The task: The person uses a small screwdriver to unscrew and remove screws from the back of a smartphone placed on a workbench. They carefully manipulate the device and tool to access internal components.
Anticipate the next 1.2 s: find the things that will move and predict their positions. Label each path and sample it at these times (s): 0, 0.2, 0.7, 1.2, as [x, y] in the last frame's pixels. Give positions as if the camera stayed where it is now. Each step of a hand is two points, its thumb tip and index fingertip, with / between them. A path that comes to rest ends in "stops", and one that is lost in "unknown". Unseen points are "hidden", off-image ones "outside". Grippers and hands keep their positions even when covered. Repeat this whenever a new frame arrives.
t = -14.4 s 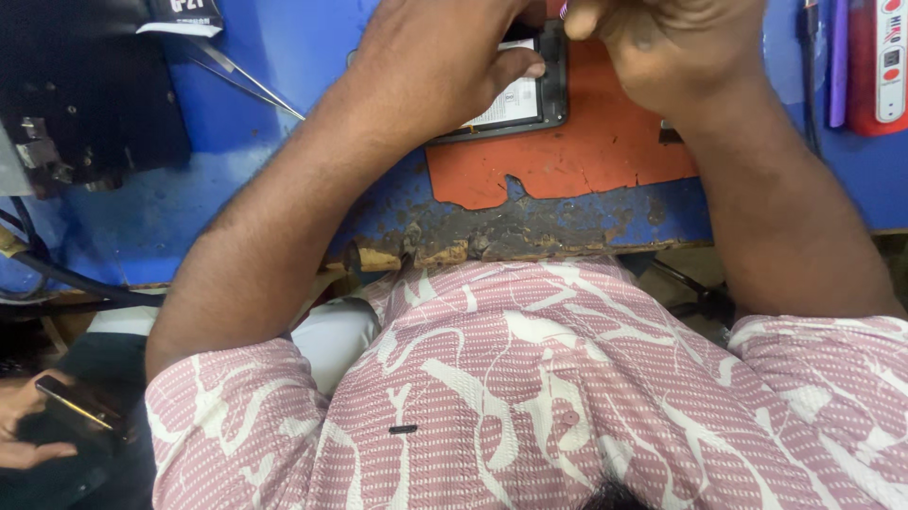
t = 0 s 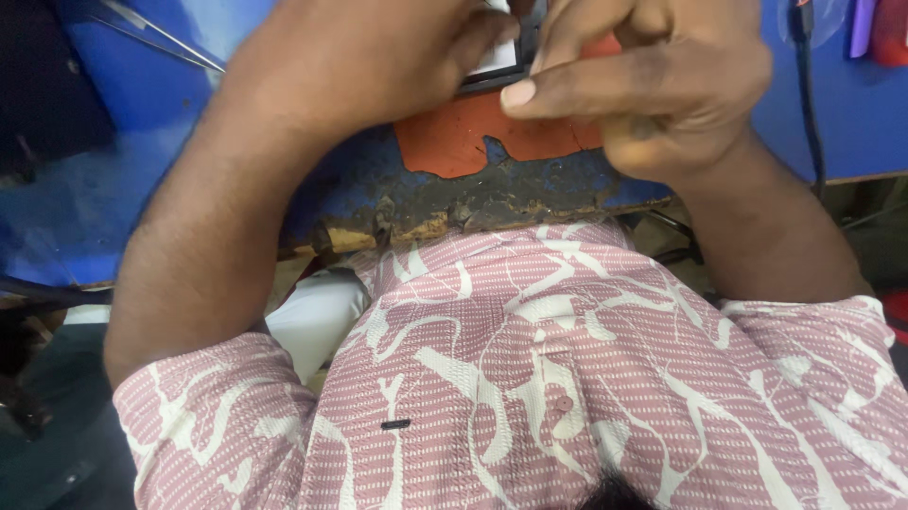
small purple screwdriver: [541, 51] [543, 40] [543, 34] [545, 29]
right hand: [586, 89]/[531, 86] [557, 86]/[521, 83] [541, 106]/[513, 112] [543, 96]/[513, 98]

